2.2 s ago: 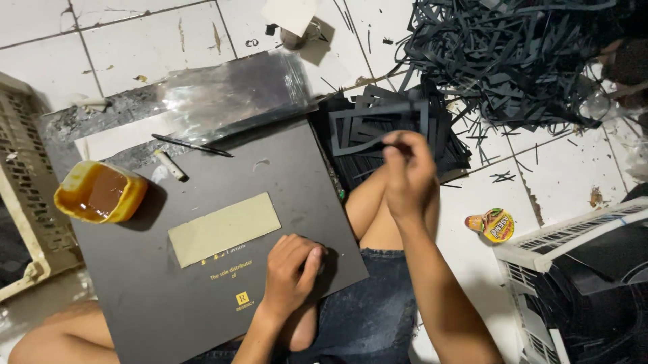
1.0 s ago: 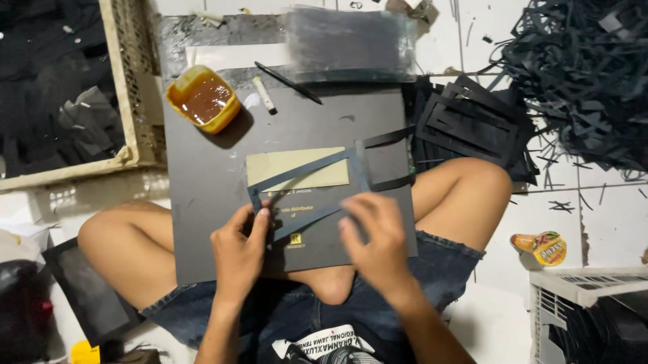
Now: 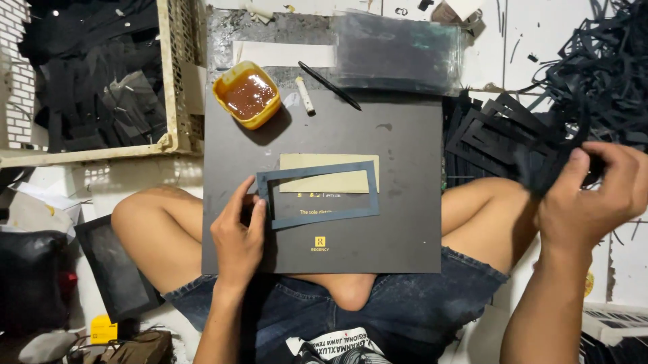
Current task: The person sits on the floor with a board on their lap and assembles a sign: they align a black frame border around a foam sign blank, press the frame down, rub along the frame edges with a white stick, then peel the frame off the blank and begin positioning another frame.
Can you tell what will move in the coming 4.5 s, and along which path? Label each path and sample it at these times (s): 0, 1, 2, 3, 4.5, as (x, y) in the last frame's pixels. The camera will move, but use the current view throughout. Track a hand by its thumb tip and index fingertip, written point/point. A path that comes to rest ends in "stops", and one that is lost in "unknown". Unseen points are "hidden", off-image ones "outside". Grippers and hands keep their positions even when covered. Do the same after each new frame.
blue-gray rectangular frame border: (318, 194) (334, 174) stops
black rectangular frame border: (552, 164) (510, 140) stops
left hand: (262, 203)/(254, 178) (284, 173)/(288, 157) (283, 176)/(287, 150) (279, 174)/(283, 153) (277, 178)/(278, 157)
right hand: (579, 148)/(587, 148) (386, 179)/(384, 160) (389, 178)/(384, 157) (387, 175)/(384, 155) (294, 168)/(284, 152)

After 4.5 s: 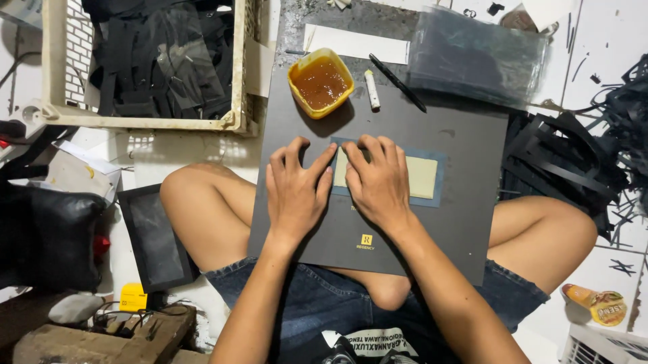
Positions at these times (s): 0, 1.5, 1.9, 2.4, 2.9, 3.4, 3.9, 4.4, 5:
white glue applicator stick: (372, 90) (372, 90) (372, 90) (372, 90) (372, 90) (372, 90) (372, 90) (373, 101) (369, 104)
left hand: (330, 170)/(336, 149) (343, 174)/(345, 147) (335, 170)/(341, 145) (330, 167)/(338, 146) (333, 168)/(340, 146) (346, 187)/(345, 151) (337, 177)/(341, 150) (312, 162)/(316, 145) (306, 159)/(309, 146)
right hand: (350, 162)/(343, 145) (435, 185)/(436, 162) (377, 178)/(374, 160) (359, 165)/(353, 149) (422, 178)/(419, 160) (433, 201)/(447, 170) (441, 199)/(446, 172) (365, 119)/(382, 105) (383, 103)/(375, 99)

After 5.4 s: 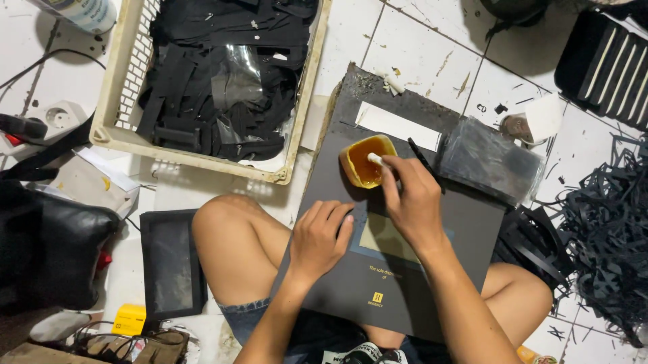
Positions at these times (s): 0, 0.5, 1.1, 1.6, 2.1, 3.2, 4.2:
white glue applicator stick: (383, 164) (411, 178) (451, 223) (451, 230) (389, 215) (443, 235) (406, 224)
left hand: (353, 215)/(354, 204) (354, 215)/(354, 206) (354, 218)/(358, 209) (354, 217)/(360, 210) (358, 221)/(370, 212) (363, 221)/(374, 214) (365, 220)/(375, 215)
right hand: (383, 170)/(381, 158) (424, 183)/(418, 176) (470, 226)/(456, 220) (460, 239)/(463, 228) (396, 222)/(392, 212) (447, 242)/(448, 234) (408, 234)/(410, 227)

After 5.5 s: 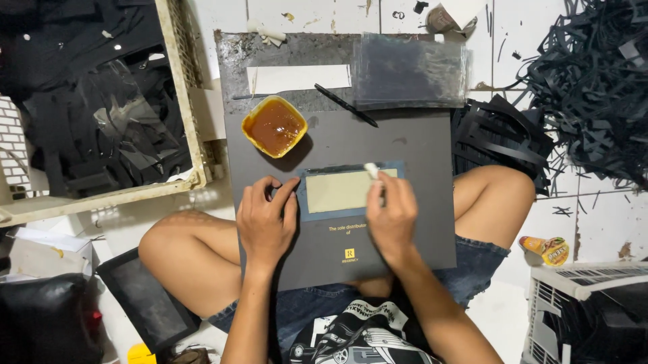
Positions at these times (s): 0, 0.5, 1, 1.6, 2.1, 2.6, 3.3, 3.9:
white glue applicator stick: (374, 173) (352, 172) (305, 179) (300, 180) (299, 192) (301, 177) (341, 175) (423, 167)
left hand: (291, 190)/(298, 181) (282, 190)/(291, 179) (274, 192)/(283, 181) (273, 191)/(280, 181) (271, 191)/(278, 180) (271, 191)/(279, 181) (278, 192)/(286, 182) (280, 193)/(287, 182)
right hand: (379, 183)/(377, 175) (357, 179)/(354, 171) (311, 183)/(308, 176) (307, 185)/(300, 180) (306, 197)/(301, 193) (308, 180)/(303, 175) (349, 181)/(345, 174) (429, 174)/(430, 165)

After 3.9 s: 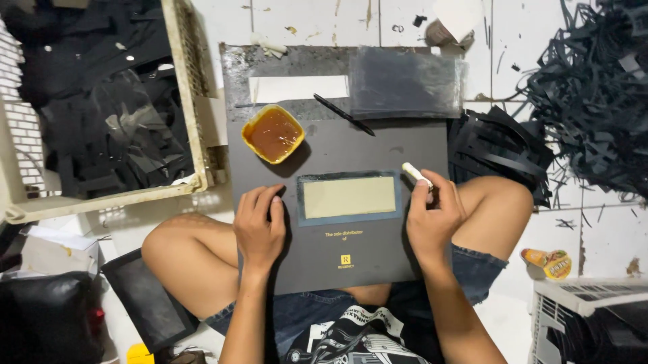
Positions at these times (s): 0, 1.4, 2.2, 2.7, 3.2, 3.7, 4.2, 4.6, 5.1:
white glue applicator stick: (416, 175) (392, 173) (410, 173) (406, 188) (405, 194) (403, 187) (381, 174) (403, 184) (368, 174)
right hand: (422, 182)/(423, 173) (404, 171)/(396, 167) (417, 178)/(414, 172) (412, 191)/(409, 188) (411, 197)/(409, 195) (409, 191)/(406, 189) (388, 177)/(387, 173) (409, 186)/(407, 184) (378, 180)/(377, 174)

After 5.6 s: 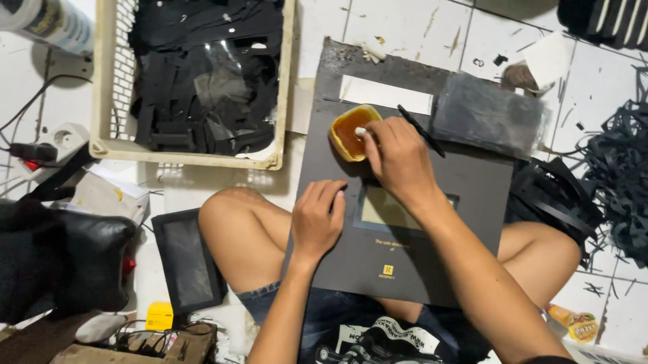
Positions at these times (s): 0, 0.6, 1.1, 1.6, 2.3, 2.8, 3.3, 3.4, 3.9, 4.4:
white glue applicator stick: (364, 133) (388, 175) (380, 224) (366, 211) (380, 230) (398, 233) (399, 233) (406, 235) (410, 203) (364, 130)
right hand: (364, 133)/(367, 130) (405, 176)/(401, 173) (391, 230)/(388, 221) (371, 214)/(370, 209) (382, 237)/(382, 234) (397, 241)/(397, 238) (399, 242)/(399, 243) (406, 241)/(404, 241) (414, 208)/(423, 195) (366, 128)/(367, 125)

